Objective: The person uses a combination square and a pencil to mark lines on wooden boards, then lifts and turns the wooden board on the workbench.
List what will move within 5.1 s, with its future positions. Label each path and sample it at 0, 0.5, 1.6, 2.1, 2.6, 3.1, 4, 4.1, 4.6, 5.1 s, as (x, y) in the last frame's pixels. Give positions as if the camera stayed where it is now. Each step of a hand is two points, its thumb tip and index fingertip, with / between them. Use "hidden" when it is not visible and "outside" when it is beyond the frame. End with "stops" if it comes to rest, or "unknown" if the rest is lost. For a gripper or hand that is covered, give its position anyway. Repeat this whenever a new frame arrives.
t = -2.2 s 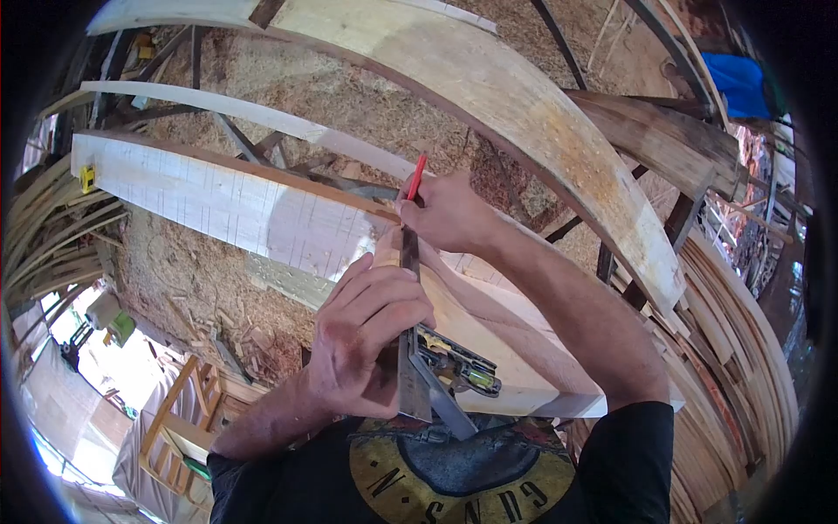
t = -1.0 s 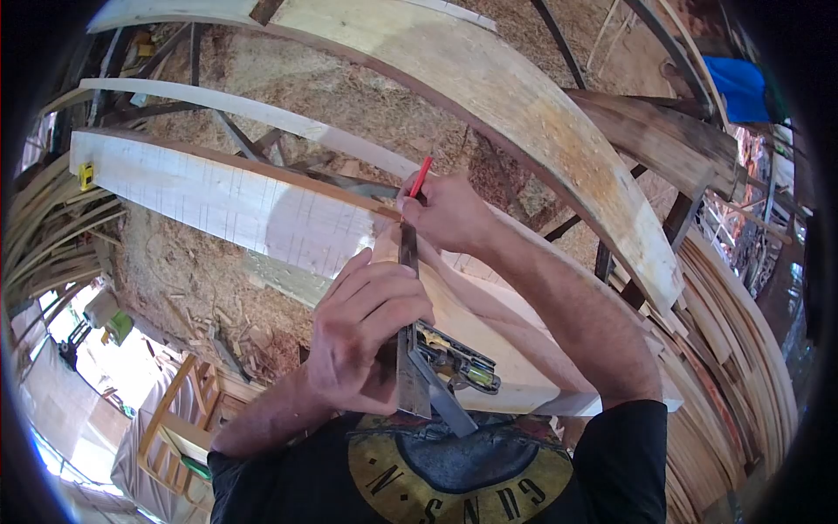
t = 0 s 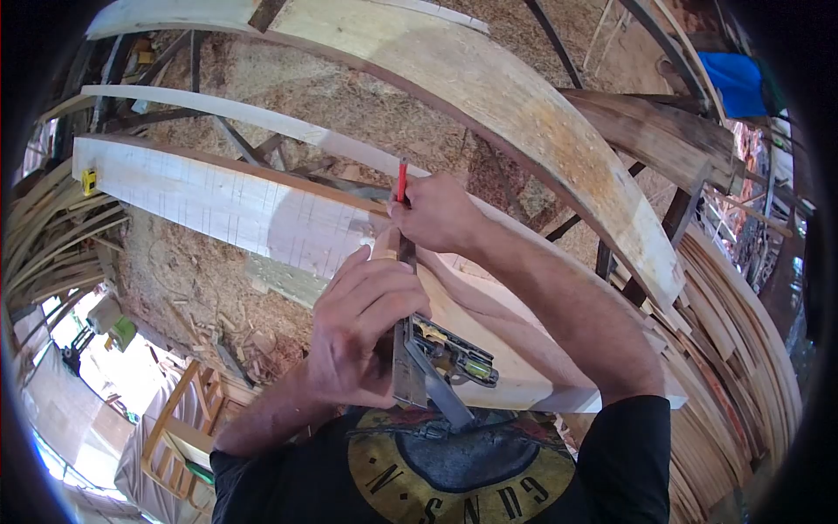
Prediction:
red carpenter pencil: (402, 182) (399, 180) (421, 151) (509, 341) (655, 335) (589, 182) (678, 437) (664, 448) (676, 433) (698, 377)
metal combination square: (422, 347) (420, 346) (419, 344) (445, 331) (605, 308) (591, 167) stops
thick curved pale wooden board: (504, 354) (504, 354) (504, 354) (504, 354) (504, 354) (515, 351) (555, 342) (565, 350) (586, 331) (612, 348)
left hand: (439, 357)/(422, 310) (431, 367)/(421, 308) (423, 362)/(423, 310) (402, 354)/(410, 297) (356, 365)/(315, 253) (360, 363)/(379, 277) (350, 308)/(387, 256) (356, 315)/(391, 260) (291, 239)/(341, 235) (432, 233)/(383, 257)
right hand: (393, 207)/(401, 204) (390, 205)/(402, 207) (404, 186)/(420, 194) (476, 386)/(468, 324) (602, 373)/(606, 313) (578, 197)/(600, 197) (674, 424)/(680, 415) (661, 433)/(668, 425) (671, 424)/(669, 421) (689, 384)/(685, 385)

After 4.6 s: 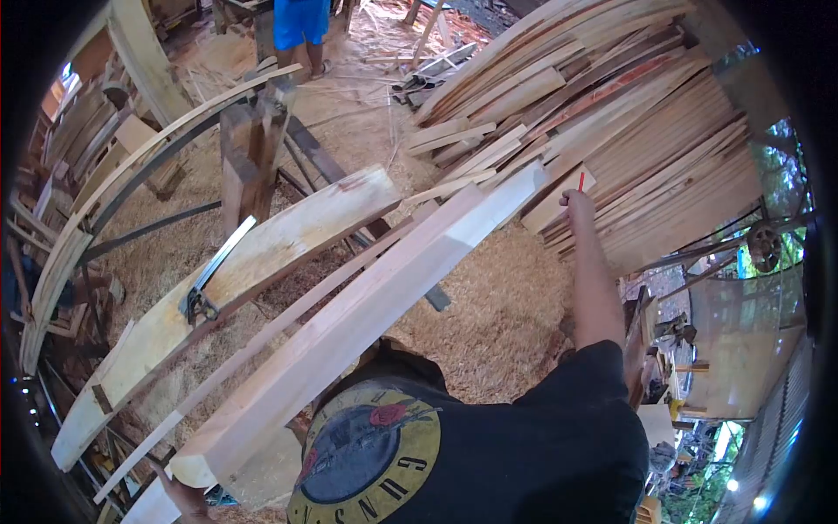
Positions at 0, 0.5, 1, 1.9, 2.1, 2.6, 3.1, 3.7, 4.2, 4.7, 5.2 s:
red carpenter pencil: (581, 182) (529, 137) (508, 163) hidden hidden hidden hidden hidden (540, 200) (525, 218) (486, 224)
metal combination square: (207, 284) (207, 284) (207, 284) (207, 284) (207, 284) (207, 284) (207, 284) (207, 284) (203, 284) (199, 295) (295, 349)
thick curved pale wooden board: (360, 314) (395, 285) (385, 297) (376, 328) (379, 328) (384, 340) (373, 348) (348, 343) (362, 324) (369, 310) (369, 312)
left hand: (151, 465)/(180, 451) (182, 419)/(185, 444) (203, 432)/(204, 455) (210, 425)/(210, 443) (209, 421)/(211, 441) (207, 431)/(215, 450) (204, 423)/(212, 439) (199, 402)/(195, 418) (208, 294)/(210, 313) (187, 297)/(195, 306) (303, 349)/(297, 333)
right hand: (565, 191)/(561, 193) (533, 152)/(537, 158) (515, 179)/(518, 178) (495, 188)/(506, 190) (495, 188)/(506, 189) (498, 184)/(509, 183) (507, 183)/(519, 182) (498, 144)/(506, 141) (519, 190)/(522, 180) (506, 209)/(508, 198) (466, 222)/(465, 209)

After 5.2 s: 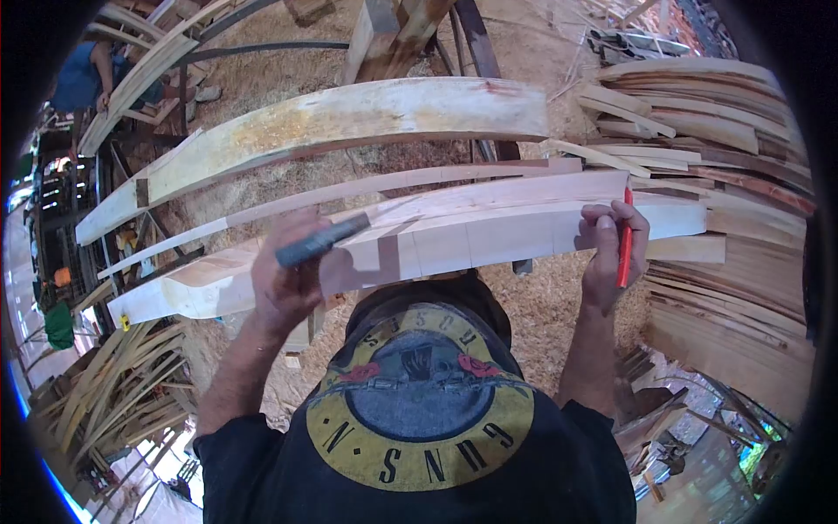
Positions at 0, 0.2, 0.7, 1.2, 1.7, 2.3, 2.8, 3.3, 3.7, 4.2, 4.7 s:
red carpenter pencil: (625, 240) (612, 227) (597, 224) (591, 221) (590, 219) (614, 196) (454, 148) (432, 178) (428, 181) (425, 182) (421, 182)
metal combination square: (321, 241) (374, 251) (381, 250) (387, 250) (392, 247) stops
left hand: (330, 246)/(327, 229) (342, 262)/(357, 237) (367, 258)/(373, 226) (379, 263)/(379, 224) (377, 250)/(383, 222) (381, 257)/(381, 222) (381, 253)/(382, 223) (371, 258)/(381, 224) (374, 257)/(381, 225) stops
right hand: (606, 220)/(615, 203) (593, 209)/(600, 192) (580, 207)/(585, 188) (575, 204)/(581, 185) (574, 204)/(579, 185) (599, 181)/(582, 162) (440, 149)/(446, 162) (418, 188)/(425, 195) (413, 193)/(422, 198) stops

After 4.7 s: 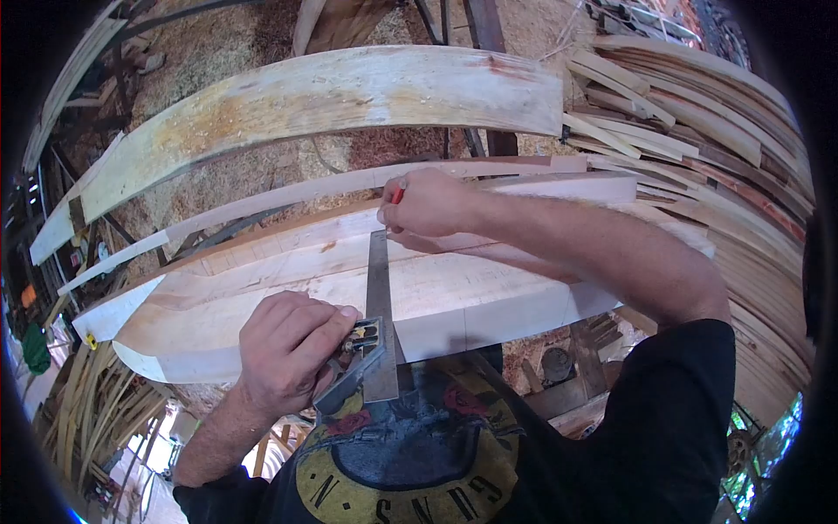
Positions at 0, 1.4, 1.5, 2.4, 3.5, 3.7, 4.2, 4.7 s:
red carpenter pencil: (395, 198) (635, 212) (636, 212) (635, 210) (636, 212) (632, 213) (480, 178) (453, 194)
metal combination square: (371, 339) (433, 329) (435, 328) stops
left hand: (347, 352)/(351, 314) (418, 350)/(424, 305) (423, 349)/(426, 303) (423, 344)/(427, 302) (422, 347)/(426, 302) (421, 347)/(424, 301) (416, 346)/(422, 302) (415, 350)/(424, 301)
right hand: (384, 218)/(395, 216) (624, 204)/(615, 190) (624, 204)/(616, 190) (623, 201)/(613, 185) (622, 203)/(614, 189) (618, 206)/(610, 192) (469, 187)/(466, 188) (440, 215)/(440, 207)

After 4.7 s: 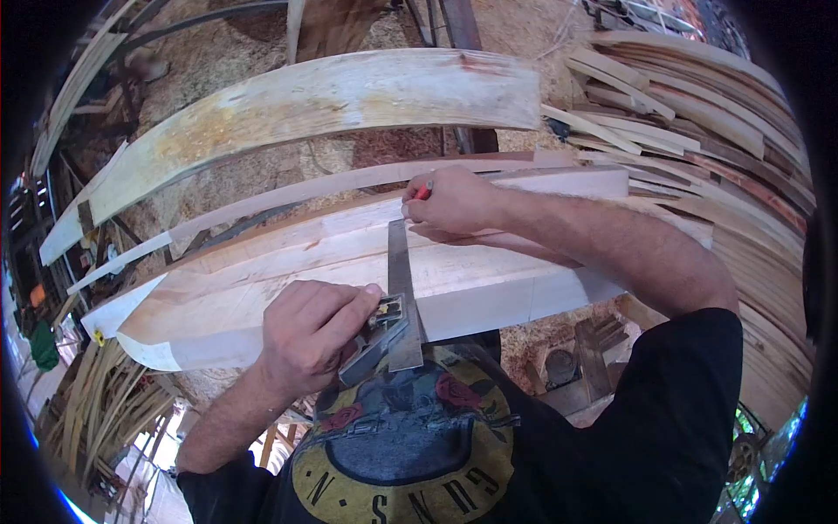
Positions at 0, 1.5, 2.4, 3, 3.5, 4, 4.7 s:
red carpenter pencil: (424, 191) (418, 191) (671, 225) (660, 226) (656, 225) (656, 223) (511, 184)
metal combination square: (392, 320) (393, 317) (392, 314) (512, 295) (511, 292) (514, 292) (517, 295)
left hand: (368, 338)/(374, 291) (369, 335)/(371, 295) (374, 331)/(383, 293) (493, 311)/(504, 269) (490, 310)/(505, 266) (497, 308)/(502, 269) (497, 309)/(505, 269)
right hand: (410, 212)/(414, 205) (406, 217)/(413, 212) (665, 214)/(660, 198) (654, 220)/(654, 203) (649, 217)/(649, 204) (651, 218)/(650, 204) (503, 202)/(499, 191)

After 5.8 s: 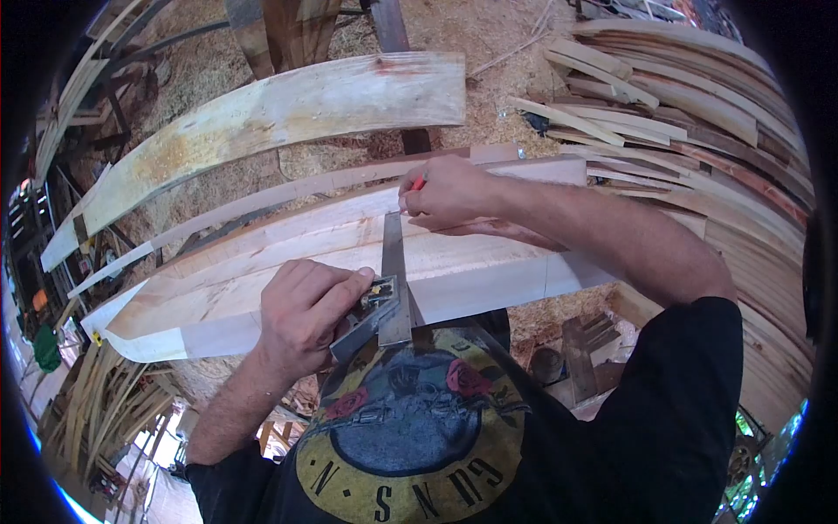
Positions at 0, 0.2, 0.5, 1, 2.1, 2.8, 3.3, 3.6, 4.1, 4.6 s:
red carpenter pencil: (418, 185) (416, 186) (416, 185) (414, 173) (659, 198) (655, 197) (545, 161) (520, 167) (510, 173) (509, 170)
metal combination square: (385, 300) (386, 300) (386, 300) (383, 298) (527, 269) stops
left hand: (364, 316)/(367, 276) (367, 316)/(368, 276) (368, 316)/(368, 275) (370, 316)/(369, 274) (506, 283)/(522, 247) (502, 279)/(521, 248) (512, 283)/(521, 247) (511, 284)/(520, 247) stops
right hand: (405, 210)/(408, 201) (405, 212)/(407, 203) (405, 210)/(408, 204) (406, 184)/(414, 191) (654, 190)/(651, 176) (650, 190)/(647, 178) (542, 167)/(533, 168) (515, 184)/(511, 182) (506, 190)/(504, 187) (507, 189)/(510, 195)

